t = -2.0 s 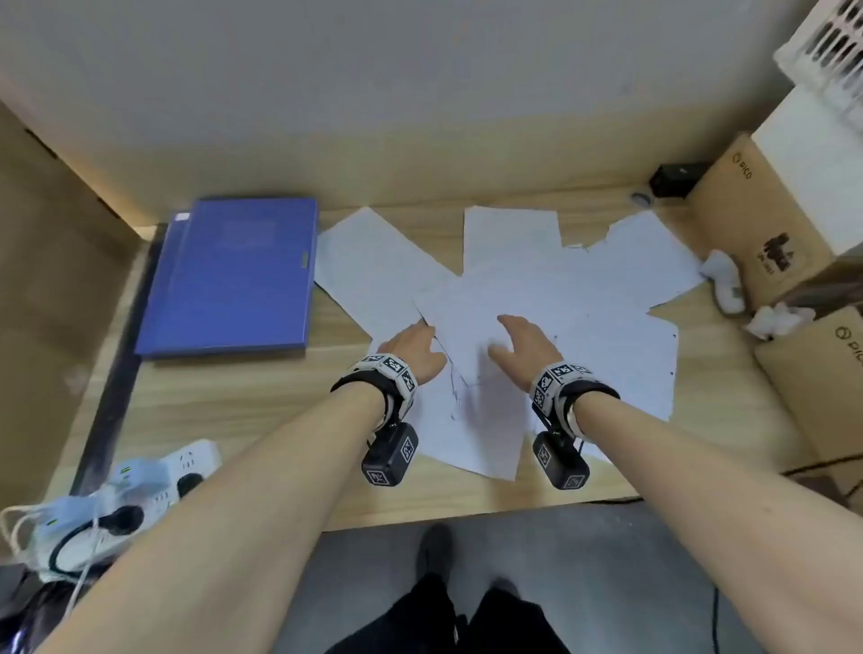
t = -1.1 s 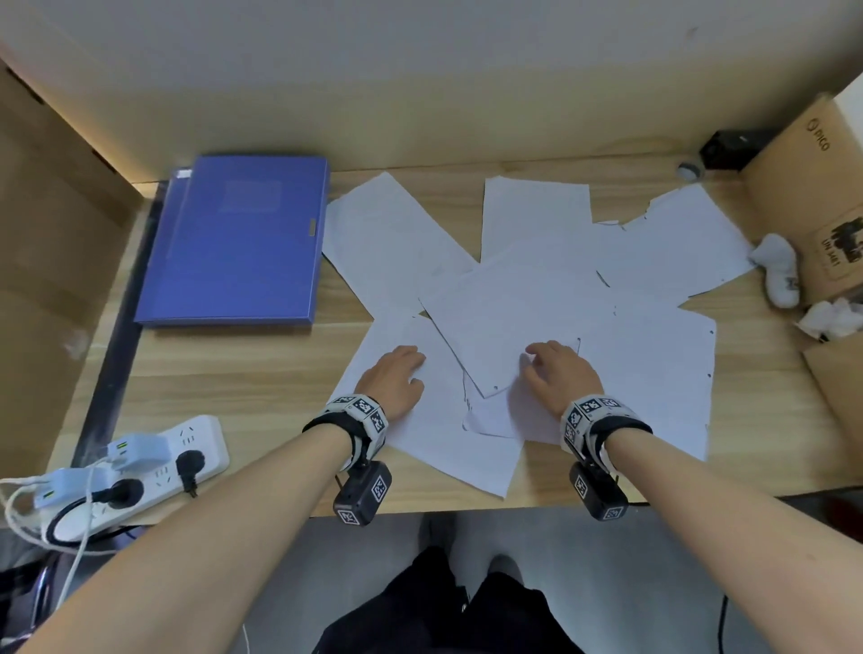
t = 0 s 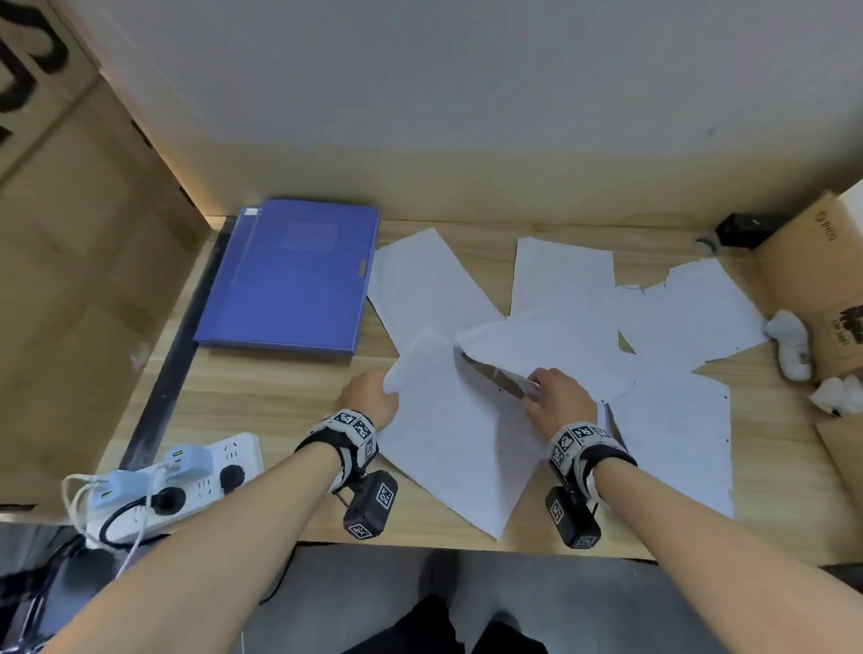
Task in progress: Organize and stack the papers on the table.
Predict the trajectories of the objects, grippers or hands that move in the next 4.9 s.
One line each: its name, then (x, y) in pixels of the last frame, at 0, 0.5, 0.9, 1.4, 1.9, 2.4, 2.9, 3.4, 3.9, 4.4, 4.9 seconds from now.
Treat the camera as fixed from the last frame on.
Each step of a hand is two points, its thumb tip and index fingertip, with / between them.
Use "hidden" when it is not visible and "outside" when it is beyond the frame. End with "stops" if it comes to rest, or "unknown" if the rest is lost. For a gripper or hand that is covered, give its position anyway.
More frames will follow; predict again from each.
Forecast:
printed sheet with bold heading: (458, 432) (437, 227) (458, 245) (451, 396) (443, 402) (442, 418) stops
bunch of handwritten sheets: (553, 353) (553, 254) (546, 303) (536, 432) (536, 436) (528, 462) stops
printed form sheet: (429, 287) (429, 287) (429, 287) (429, 287) (429, 287) (429, 287) (429, 287) (429, 287) (501, 216) (497, 197) (455, 263)
form sheet with full-page grid: (564, 281) (564, 281) (564, 281) (564, 281) (564, 281) (564, 281) (564, 281) (564, 281) (565, 287) (609, 242) (534, 254)
left hand: (393, 393)/(397, 388) (356, 208)/(369, 206) (397, 281)/(417, 276) (427, 449)/(438, 447) (448, 456)/(439, 445) (445, 385)/(465, 383) (474, 315)/(484, 306) (464, 303)/(485, 282) (478, 260)/(485, 259) (484, 256)/(495, 251) (486, 321)/(490, 307)
right hand: (531, 397)/(531, 393) (581, 254)/(578, 243) (600, 283)/(614, 258) (574, 419)/(590, 397) (573, 426)/(584, 399) (549, 403)/(560, 393) (562, 352)/(574, 352) (590, 327)/(617, 318) (606, 318)/(612, 322) (651, 228)/(639, 215) (563, 288)/(545, 275)

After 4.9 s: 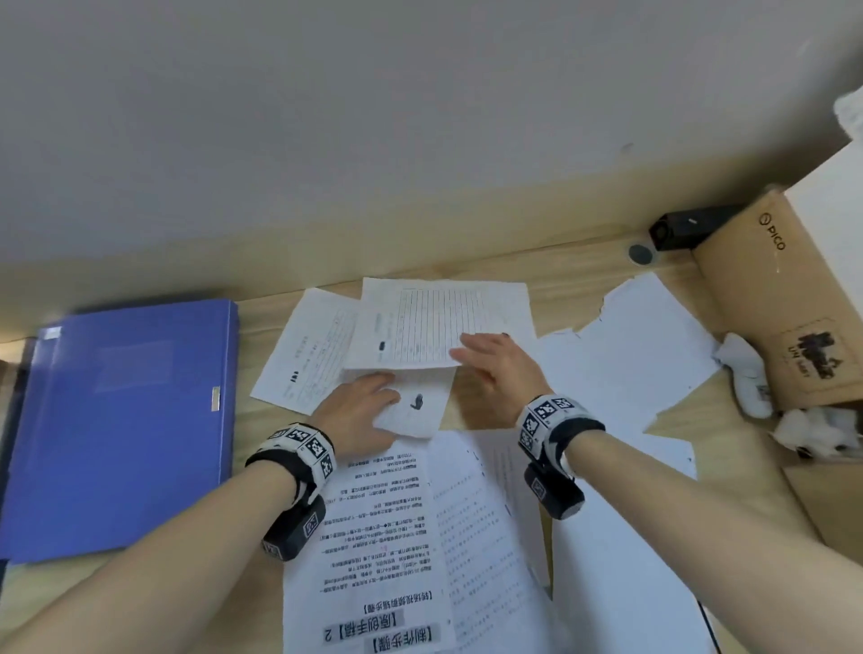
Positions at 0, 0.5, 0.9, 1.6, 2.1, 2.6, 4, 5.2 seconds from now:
form sheet with full-page grid: (438, 324) (451, 340) stops
torn sheet with small table: (634, 353) (634, 353) (636, 351) (539, 299) (437, 452) (390, 493) (419, 476) (448, 475)
sheet with printed map: (627, 560) (627, 560) (627, 560) (643, 487) (615, 473) (487, 574) (564, 491) (608, 472)
left hand: (391, 432)/(398, 398) (512, 379)/(508, 389) (576, 367)/(560, 340) (471, 327)/(487, 309) (449, 540)/(443, 542) (406, 590)/(423, 577) (391, 475)/(365, 447) (430, 514)/(408, 502)
right hand: (480, 368)/(454, 354) (596, 393)/(595, 382) (603, 457)/(615, 419) (635, 384)/(623, 375) (606, 333)/(603, 333) (497, 619)/(493, 614) (589, 425)/(586, 422) (642, 450)/(656, 406)

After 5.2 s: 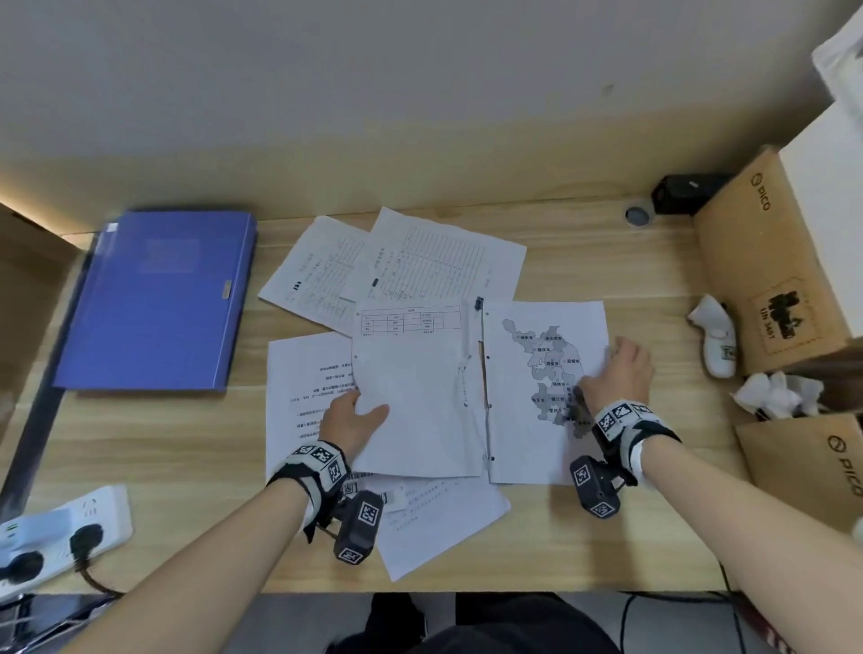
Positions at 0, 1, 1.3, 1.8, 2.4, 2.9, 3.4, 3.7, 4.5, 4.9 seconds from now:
printed sheet with bold heading: (313, 398) (277, 350) (279, 350) (454, 269) (542, 372) (551, 371) stops
printed form sheet: (320, 274) (320, 274) (320, 274) (320, 274) (320, 274) (320, 274) (320, 274) (301, 255) (309, 243) (245, 218)
form sheet with full-page grid: (434, 263) (434, 263) (434, 263) (434, 263) (434, 263) (434, 263) (410, 270) (368, 264) (321, 242) (249, 221)
torn sheet with small table: (415, 388) (419, 412) stops
sheet with printed map: (547, 391) (566, 466) stops
left hand: (386, 404)/(373, 397) (225, 331)/(247, 325) (269, 304)/(277, 305) (373, 244)/(422, 186) (425, 395)/(403, 338) (388, 341)/(365, 317) (322, 288)/(321, 292) (311, 301)/(325, 294) (285, 237)/(292, 251) (201, 215)/(212, 248)
right hand: (592, 387)/(615, 350) (426, 403)/(436, 364) (396, 360)/(421, 288) (492, 288)/(494, 289) (597, 401)/(615, 402) (491, 316)/(507, 281) (435, 254)/(457, 230) (405, 228)/(417, 234) (395, 226)/(411, 212) (404, 253)/(406, 266)

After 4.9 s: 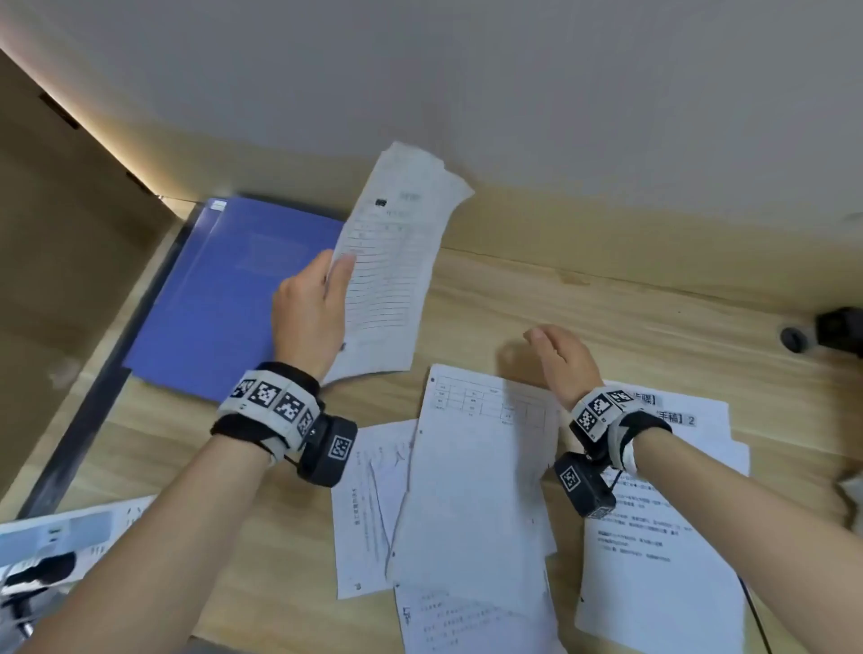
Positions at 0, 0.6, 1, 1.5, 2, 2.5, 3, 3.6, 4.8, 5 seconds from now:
bunch of handwritten sheets: (472, 620) (472, 620) (472, 620) (472, 620) (472, 620) (472, 620) (472, 620) (472, 620) (402, 556) (452, 552)
printed form sheet: (388, 267) (333, 342) (429, 306) (451, 332) hidden hidden hidden hidden hidden hidden
form sheet with full-page grid: (388, 267) (342, 329) (433, 298) (454, 336) (406, 316) (442, 326) (433, 328) stops
torn sheet with small table: (475, 488) (475, 488) (475, 488) (475, 488) (475, 488) (496, 511) (493, 498) (501, 493) (506, 511) (455, 528)
sheet of typed paragraphs: (361, 515) (361, 515) (361, 515) (361, 515) (361, 515) (361, 515) (361, 515) (384, 528) (364, 541) (364, 552)
left hand: (346, 256)/(343, 289) (257, 325)/(268, 335) (354, 294)/(362, 290) (416, 342)/(412, 321) (372, 272)/(377, 276) (408, 314)/(404, 294) (412, 465)/(401, 432) (417, 494)/(402, 471) (367, 466)/(364, 477) (381, 466)/(388, 480)
right hand: (536, 331)/(526, 340) (495, 434)/(512, 380) (472, 360)/(474, 342) (484, 359)/(488, 341) (498, 418)/(510, 376) (543, 434)/(534, 406) (530, 442)/(535, 391) (546, 482)/(597, 468) (560, 479)/(563, 484) (504, 493)/(509, 501)

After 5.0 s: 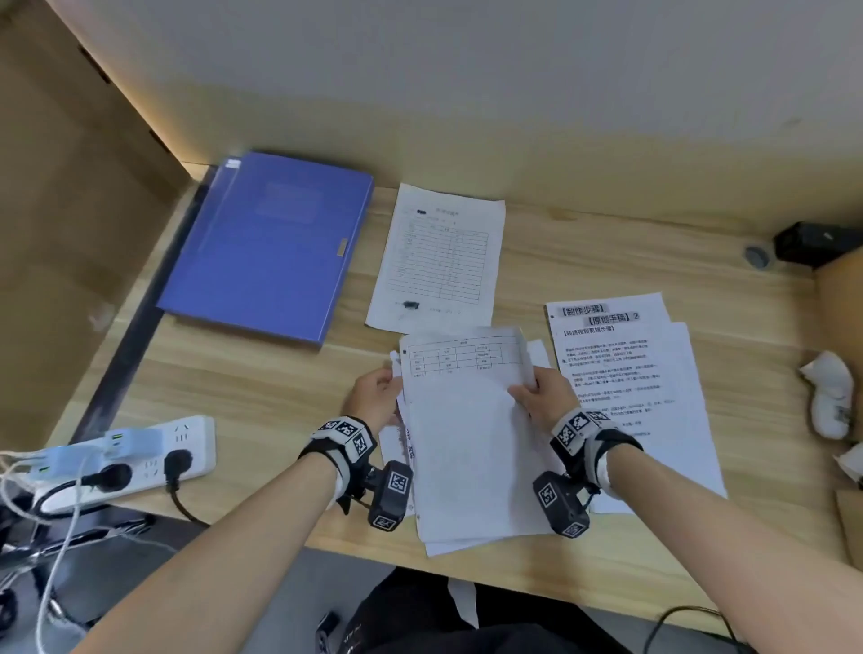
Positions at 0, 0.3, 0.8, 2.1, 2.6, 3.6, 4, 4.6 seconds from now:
bunch of handwritten sheets: (472, 448) (472, 457) (472, 396) (512, 346) hidden hidden hidden hidden
torn sheet with small table: (472, 434) (472, 448) (476, 390) (511, 344) (548, 371) hidden hidden hidden
sheet of typed paragraphs: (395, 445) (399, 456) (410, 449) (387, 369) (492, 399) (467, 228) (449, 221) (464, 299)
left hand: (405, 374)/(411, 387) (416, 391)/(417, 386) (399, 356)/(398, 355) (371, 227)/(392, 237) (493, 309)/(504, 302) (418, 261)/(422, 258) (413, 265)/(388, 249) (425, 338)/(413, 321)
right hand: (515, 390)/(520, 397) (507, 396)/(511, 401) (511, 374)/(544, 375) (549, 329)/(574, 335) (537, 384)/(547, 395) (495, 275)/(490, 267) (479, 274)/(502, 260) (490, 351)/(510, 331)

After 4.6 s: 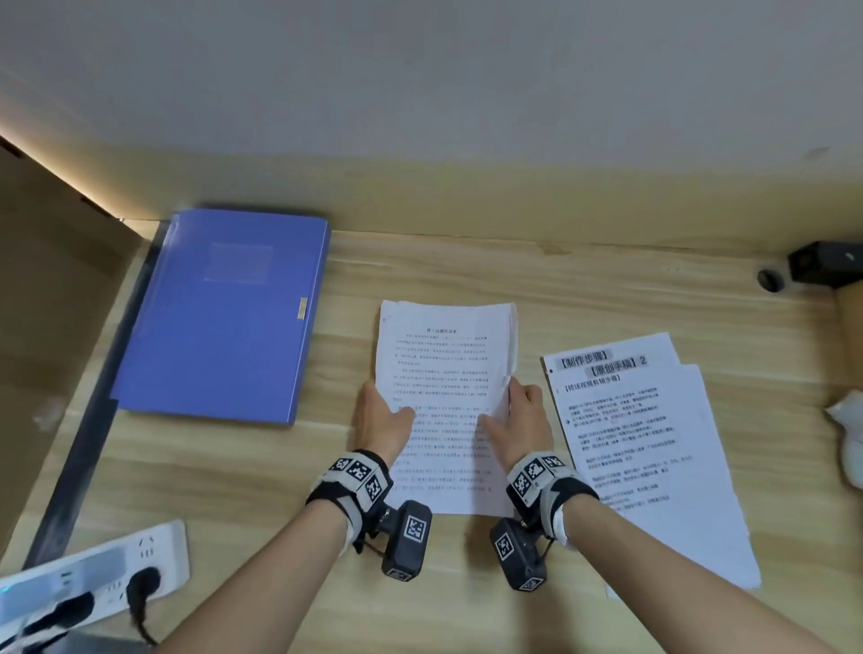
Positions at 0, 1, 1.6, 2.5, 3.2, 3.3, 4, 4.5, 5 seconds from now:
printed sheet with bold heading: (630, 438) (616, 437) (570, 414) (454, 442) (482, 389) (497, 347) (540, 356) (541, 346) (550, 387)
sheet with printed map: (708, 465) (661, 488) (587, 545) hidden hidden hidden hidden hidden hidden
sheet of typed paragraphs: (445, 407) (570, 523) (570, 523) hidden hidden hidden hidden hidden hidden
left hand: (410, 408)/(397, 384) (587, 465)/(583, 459) (532, 440)/(533, 409) (387, 435)/(386, 414) (432, 394)/(432, 376) (440, 358)/(442, 337) (508, 359)/(497, 324) (521, 335)/(513, 306) (522, 369)/(511, 352)
right hand: (483, 414)/(504, 387) (685, 452)/(718, 442) (646, 430)/(643, 409) (507, 439)/(510, 416) (522, 397)/(529, 382) (540, 366)/(550, 346) (616, 369)/(638, 328) (601, 353)/(615, 318) (613, 371)/(623, 350)

